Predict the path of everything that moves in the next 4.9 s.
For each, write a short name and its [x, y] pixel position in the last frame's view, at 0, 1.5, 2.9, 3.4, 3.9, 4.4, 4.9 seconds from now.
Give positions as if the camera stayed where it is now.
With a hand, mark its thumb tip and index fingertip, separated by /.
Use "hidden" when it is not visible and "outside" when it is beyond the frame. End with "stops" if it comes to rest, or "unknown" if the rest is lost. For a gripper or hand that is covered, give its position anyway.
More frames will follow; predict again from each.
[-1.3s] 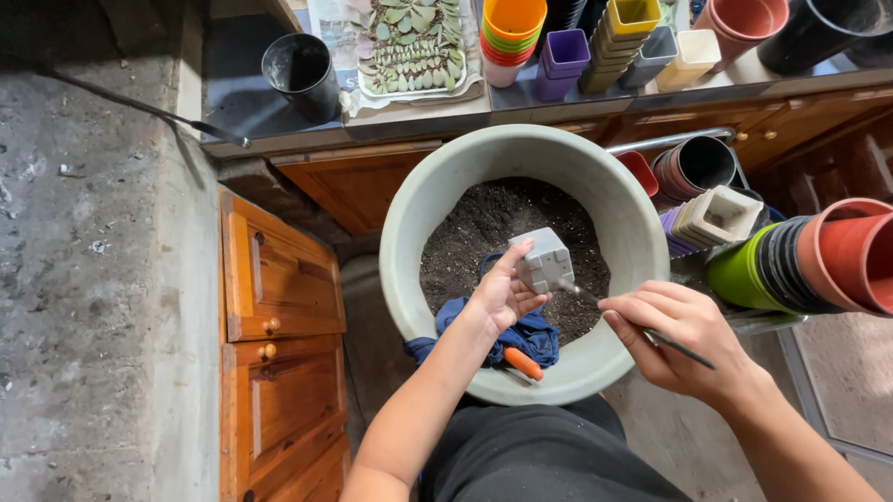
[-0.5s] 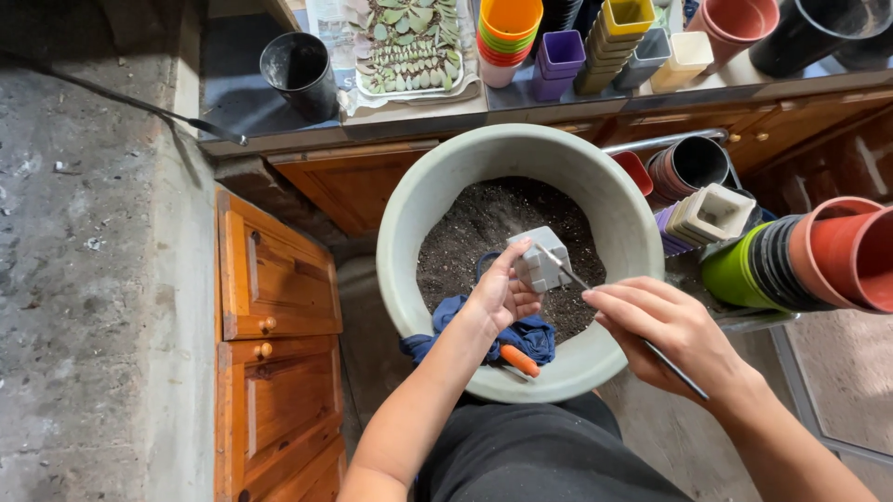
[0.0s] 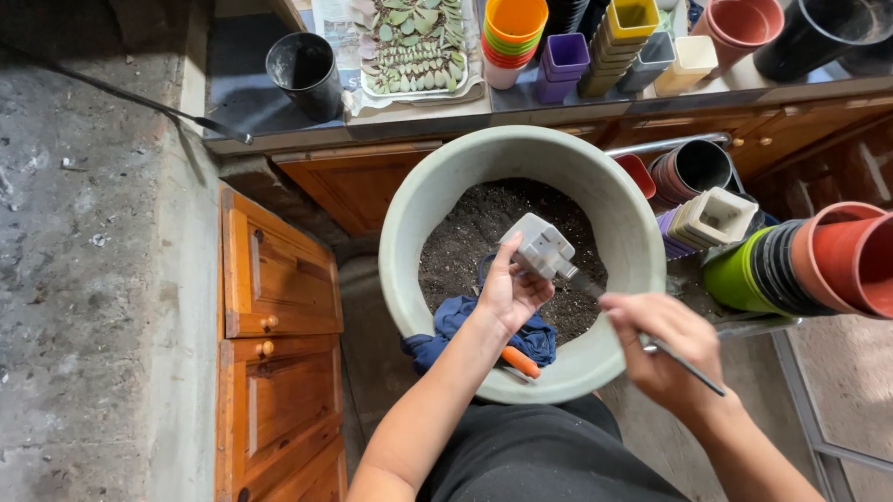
thin black-handled paintbrush: [640, 330] [657, 310] [664, 313] [662, 310] [664, 309] [661, 321] [643, 330]
right hand: [611, 318]/[606, 314] [637, 300]/[626, 289] [638, 293]/[628, 293] [638, 293]/[628, 290] [641, 291]/[633, 289] [640, 310]/[627, 303] [621, 322]/[613, 313]

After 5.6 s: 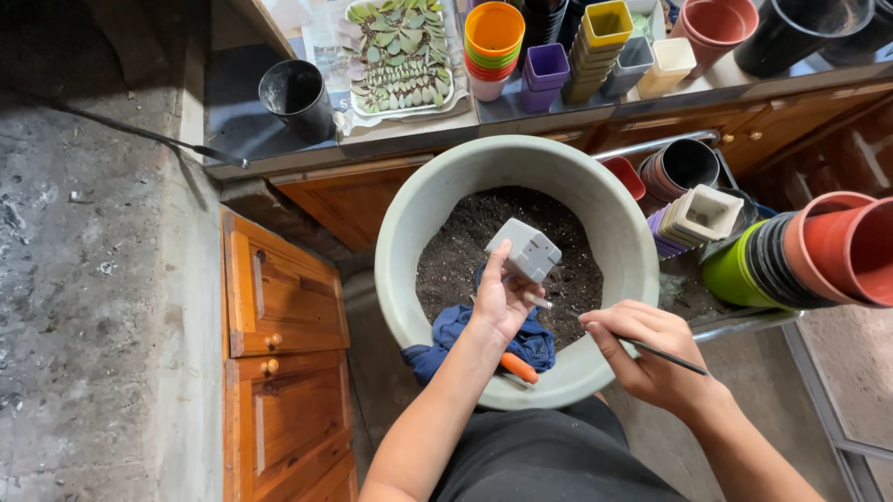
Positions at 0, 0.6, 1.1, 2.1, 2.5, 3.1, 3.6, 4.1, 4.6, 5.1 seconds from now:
thin black-handled paintbrush: [617, 335] [609, 318] [658, 289] [677, 288] [695, 315] [667, 357] [652, 343] [653, 343] [697, 363] [699, 372]
left hand: [506, 244]/[529, 257] [509, 244]/[527, 259] [514, 239]/[522, 265] [509, 241]/[520, 268] [512, 242]/[523, 269] [516, 244]/[525, 271] [507, 243]/[518, 270] [504, 246]/[525, 261] [530, 260]/[517, 250] [532, 263]/[519, 249]
right hand: [593, 330]/[586, 327] [589, 319]/[579, 302] [611, 290]/[601, 283] [629, 275]/[621, 271] [627, 289]/[618, 284] [601, 313]/[591, 311] [614, 303]/[606, 311] [618, 309]/[605, 304] [639, 322]/[629, 308] [634, 322]/[618, 309]

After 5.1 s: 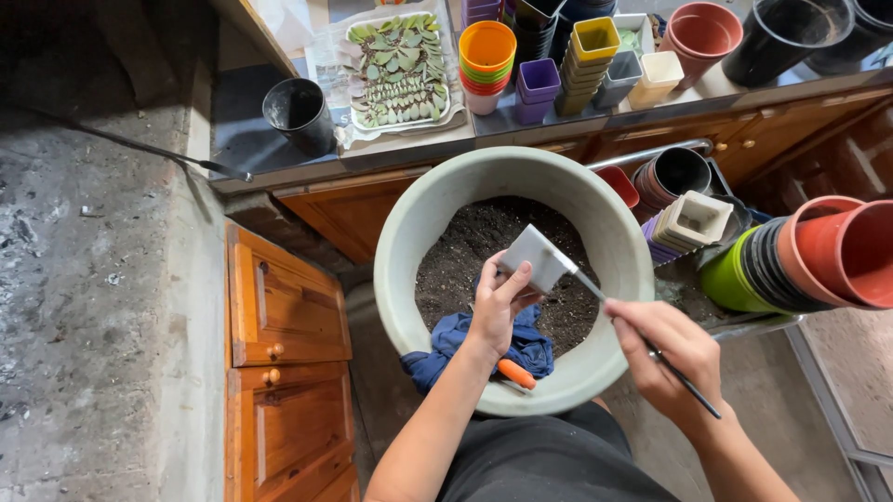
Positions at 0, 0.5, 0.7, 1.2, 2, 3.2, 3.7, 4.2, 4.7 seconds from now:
small gray square pot: [534, 259] [535, 265] [536, 264] [504, 266] [482, 298] [514, 288] [534, 274] [532, 277] [531, 281]
thin black-handled paintbrush: [638, 335] [654, 368] [629, 358] [588, 304] [606, 298] stops
dark blue cloth: [500, 346] [500, 346] [500, 346] [500, 346] [507, 312] [539, 302] [519, 307] stops
left hand: [526, 267]/[514, 254] [539, 280]/[515, 252] [542, 279]/[513, 252] [512, 277]/[482, 250] [500, 318]/[460, 286] [521, 296]/[500, 257] [552, 296]/[507, 254] [541, 308]/[508, 250] [539, 316]/[509, 250]
right hand: [622, 320]/[607, 308] [615, 330]/[601, 313] [610, 320]/[599, 303] [609, 317]/[586, 305] [540, 299]/[536, 307] [575, 271]/[566, 293] [520, 312]/[549, 268] [554, 297]/[558, 303] [535, 307]/[542, 272]

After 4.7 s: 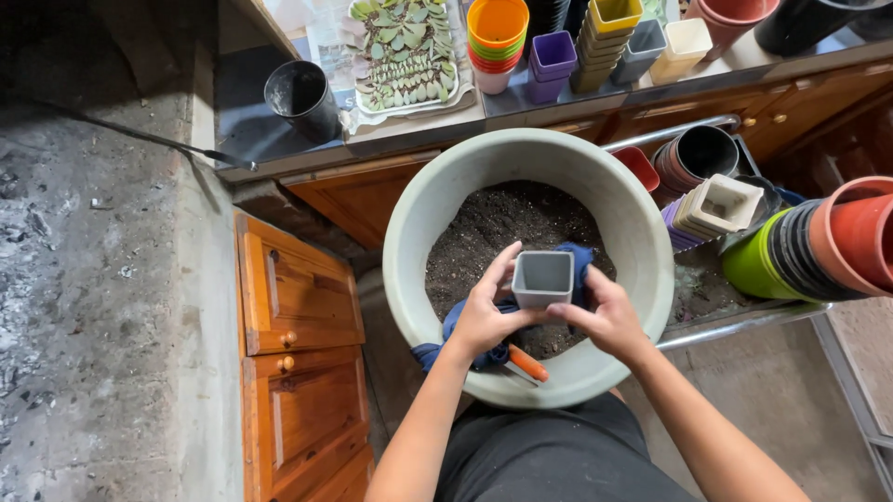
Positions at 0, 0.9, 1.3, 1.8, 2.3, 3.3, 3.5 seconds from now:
small gray square pot: [543, 280] [535, 269] [535, 275] [509, 266] [582, 286] [602, 262] [603, 267]
dark blue cloth: [527, 305] [519, 302] [523, 310] [527, 326] stops
left hand: [551, 317]/[520, 247] [554, 299]/[506, 241] [549, 294]/[516, 245] [502, 270]/[488, 244] [545, 308]/[524, 271] [447, 328]/[436, 306] [454, 325]/[447, 309]
right hand: [547, 307]/[555, 270] [538, 284]/[565, 242] [556, 287]/[561, 256] [602, 368]/[590, 367] [587, 298]/[580, 257] [603, 260]/[604, 247] [606, 262]/[599, 251]

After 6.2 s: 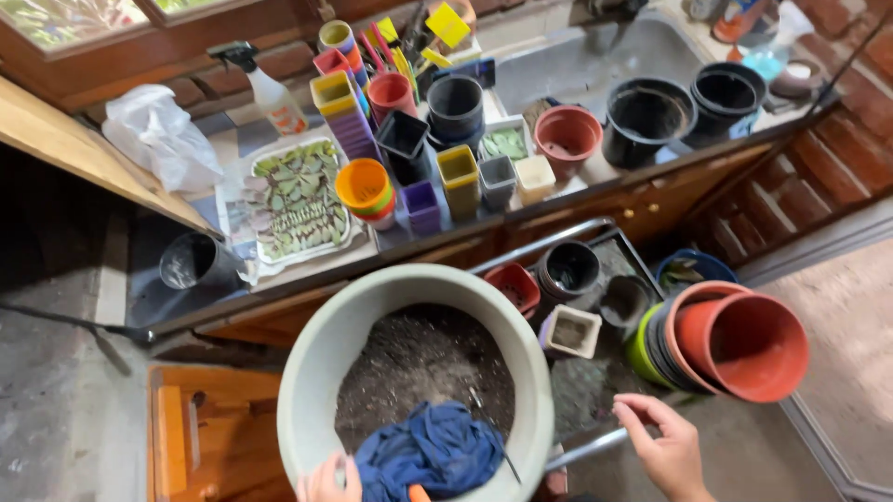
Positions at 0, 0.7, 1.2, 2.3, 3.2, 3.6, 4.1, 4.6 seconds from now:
thin black-handled paintbrush: [495, 438] [495, 438] [495, 438] [495, 438] [484, 427] [471, 391] [442, 452] outside
small cream square pot: [571, 332] [571, 332] [579, 339] [605, 369] [386, 439] [346, 457] [346, 443] [355, 446]
left hand: [346, 457]/[341, 452] [600, 370]/[545, 329] [596, 360]/[553, 338] [588, 403]/[546, 356] [385, 445]/[351, 433] [342, 461]/[319, 452] [321, 455]/[327, 432] [346, 452]/[327, 434]
right hand: [620, 410]/[616, 403] [693, 459]/[688, 454] [575, 366]/[603, 311] [608, 389]/[622, 335] [503, 444]/[508, 428] [509, 415]/[488, 396] outside/[476, 436] outside

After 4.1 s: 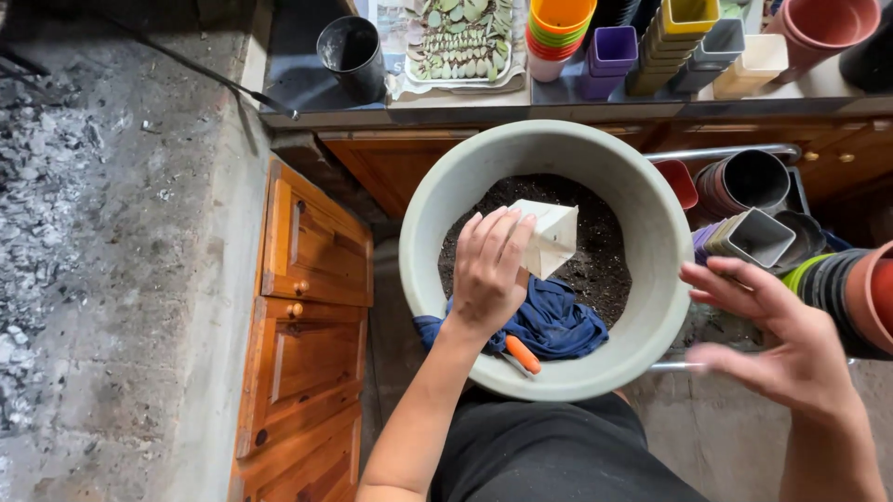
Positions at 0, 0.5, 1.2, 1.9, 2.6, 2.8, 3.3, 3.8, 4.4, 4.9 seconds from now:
thin black-handled paintbrush: [647, 278] [684, 327] [640, 289] [619, 306] [662, 320] [645, 316] [616, 313] [597, 315] [592, 336] [594, 330]
small cream square pot: [543, 238] [558, 241] [566, 252] [564, 257] [557, 252] [560, 251] [557, 255] [556, 266] stops
left hand: [502, 247]/[529, 219] [532, 250]/[536, 218] [551, 260]/[544, 226] [548, 269]/[539, 223] [536, 256]/[534, 227] [539, 259]/[536, 226] [540, 259]/[535, 231] [546, 276]/[533, 240] [555, 284]/[530, 233] [544, 283]/[539, 239]
right hand: [691, 374]/[717, 263] [691, 337]/[680, 316] [642, 299]/[634, 283] [605, 313]/[598, 291] [667, 330]/[653, 318] [632, 323]/[623, 305] [609, 320]/[601, 304] [592, 326]/[585, 307] [580, 347]/[573, 330] [584, 342]/[579, 329]

